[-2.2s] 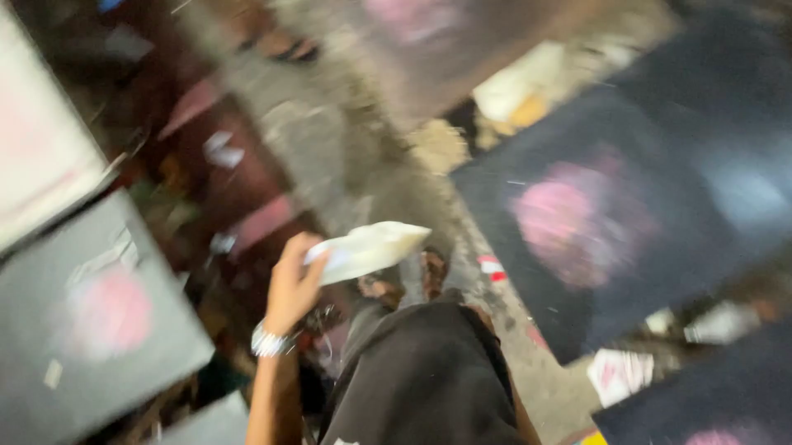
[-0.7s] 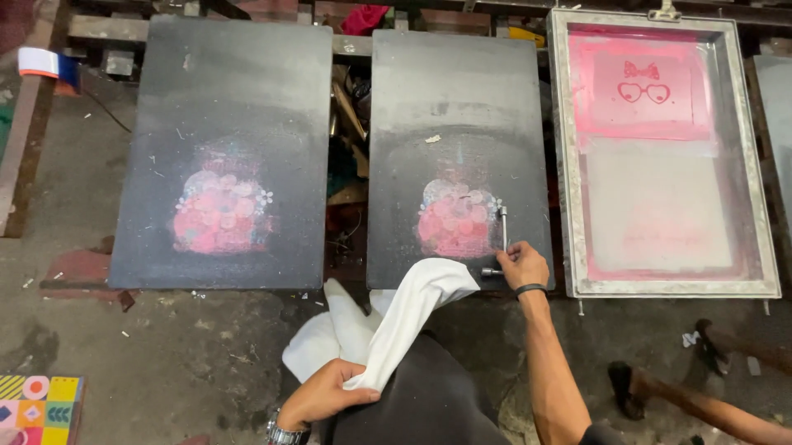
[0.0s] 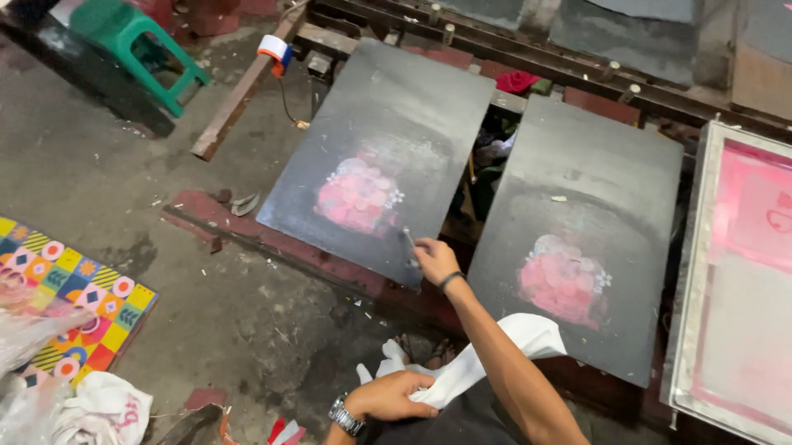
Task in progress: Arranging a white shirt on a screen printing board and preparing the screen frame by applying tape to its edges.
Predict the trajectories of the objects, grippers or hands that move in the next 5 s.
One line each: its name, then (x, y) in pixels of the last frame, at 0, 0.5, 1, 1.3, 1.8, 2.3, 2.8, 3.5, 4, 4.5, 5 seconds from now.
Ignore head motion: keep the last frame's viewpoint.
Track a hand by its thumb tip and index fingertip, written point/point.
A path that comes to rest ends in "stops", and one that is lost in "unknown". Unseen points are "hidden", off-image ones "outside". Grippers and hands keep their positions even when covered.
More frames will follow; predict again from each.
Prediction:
white shirt: (476, 358) (436, 368) (407, 375) (434, 362) (457, 370) (452, 370) (437, 376) (438, 388) (437, 395) (439, 394) (443, 384)
metal T-handle socket wrench: (411, 250) (372, 215) stops
small white tape scrap: (558, 198) (558, 198) (557, 201) (554, 198) (563, 193) (571, 189) (564, 184) (514, 208) (479, 214) hidden hidden
right hand: (418, 249)/(413, 247) (478, 202)/(481, 200) (554, 208)/(554, 205) (548, 210)/(550, 212) (553, 206)/(557, 207) (560, 200)/(563, 203) (551, 196)/(552, 197) (504, 225)/(504, 224) (468, 221)/(467, 204) (480, 233)/(462, 217) (476, 224)/(472, 218)

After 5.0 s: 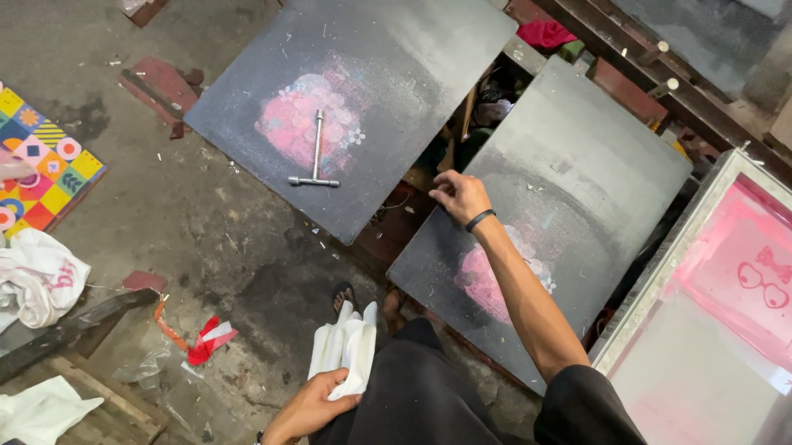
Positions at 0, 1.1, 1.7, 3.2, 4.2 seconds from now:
white shirt: (344, 350) (347, 337) (310, 349) (491, 324) (533, 231)
screen printing frame with pink stencil: (715, 328) (715, 328) (715, 328) (715, 328) (723, 373)
left hand: (361, 394)/(355, 398) (361, 384)/(366, 382) (306, 396)/(305, 378) (453, 208)/(481, 184) (544, 376)/(529, 381)
right hand: (437, 192)/(434, 184) (499, 201)/(501, 202) (342, 321)/(341, 310) (634, 316)/(645, 293) outside

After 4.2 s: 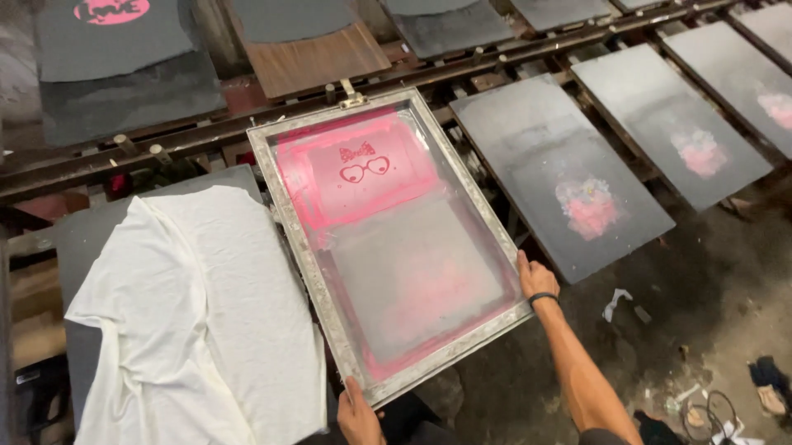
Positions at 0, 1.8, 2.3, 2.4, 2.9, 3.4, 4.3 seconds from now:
white shirt: (198, 321) (213, 331) (242, 371) (245, 369) (208, 184) (192, 135) (226, 296)
screen printing frame with pink stencil: (390, 241) hidden (515, 154) stops
left hand: (346, 379)/(361, 386) outside outside outside outside outside outside
right hand: (521, 251)/(528, 277) (418, 387)/(401, 387) outside/(363, 444) unknown

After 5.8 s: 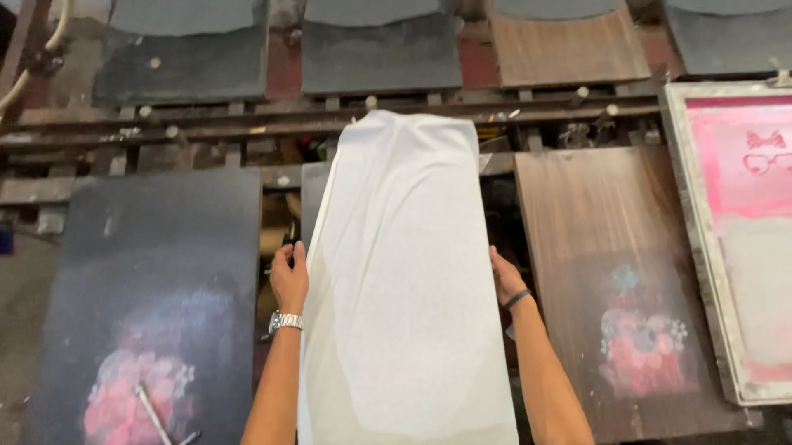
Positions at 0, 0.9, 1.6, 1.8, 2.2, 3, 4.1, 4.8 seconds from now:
white shirt: (402, 284) (404, 209) (403, 248) (407, 263) (403, 250) (397, 280) (403, 297) (402, 301)
left hand: (302, 243)/(301, 250) (269, 119)/(261, 125) (301, 164)/(289, 155) (296, 174)/(292, 160) (307, 163)/(306, 157) (299, 224)/(320, 244) (295, 396)/(337, 381) (368, 421)/(331, 402)
right hand: (491, 242)/(482, 250) (543, 89)/(537, 83) (477, 149)/(488, 151) (487, 163)/(493, 157) (477, 145)/(478, 137) (497, 240)/(479, 248) (533, 367)/(483, 370) (417, 363)/(431, 332)

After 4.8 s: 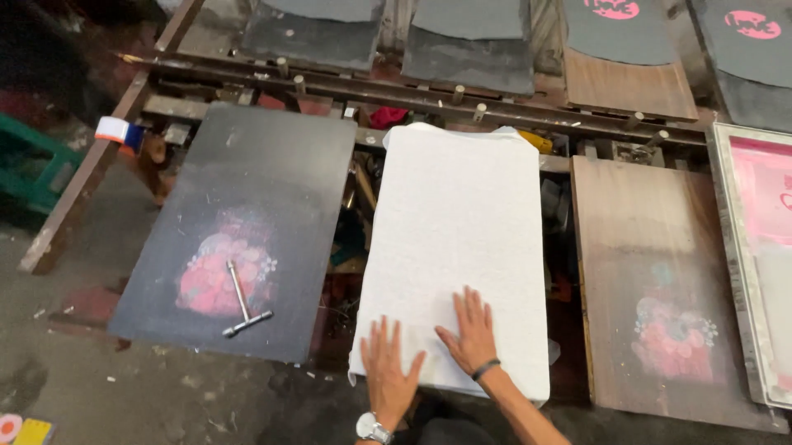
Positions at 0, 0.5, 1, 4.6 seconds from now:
screen printing frame with pink stencil: (761, 260) (761, 260) (761, 260) (455, 235)
left hand: (409, 350)/(379, 325) (394, 362)/(359, 339) (384, 338)/(348, 316) (371, 290)/(360, 300)
right hand: (455, 318)/(473, 291) (488, 157)/(503, 143) (371, 282)/(377, 246) (457, 250)/(470, 230)

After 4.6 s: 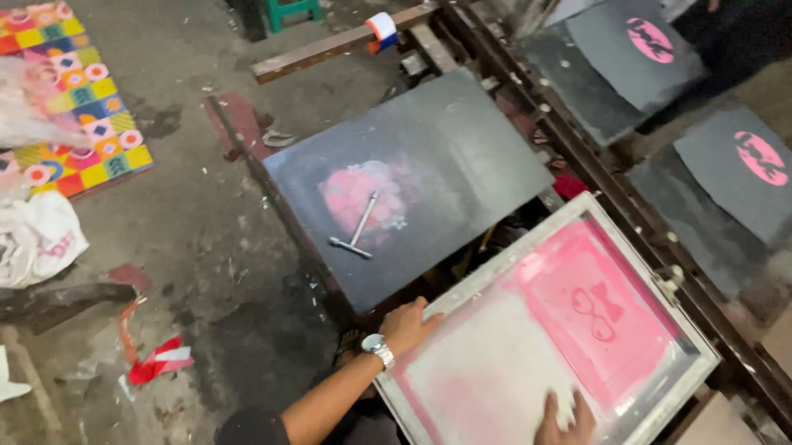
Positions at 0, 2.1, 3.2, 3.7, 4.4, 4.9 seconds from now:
metal T-handle socket wrench: (361, 225) (450, 339) outside outside outside outside
screen printing frame with pink stencil: (544, 346) (510, 343) (510, 343) (499, 339) (499, 335) (514, 332)
right hand: (536, 361)/(563, 357) (438, 327)/(427, 318) outside outside outside outside

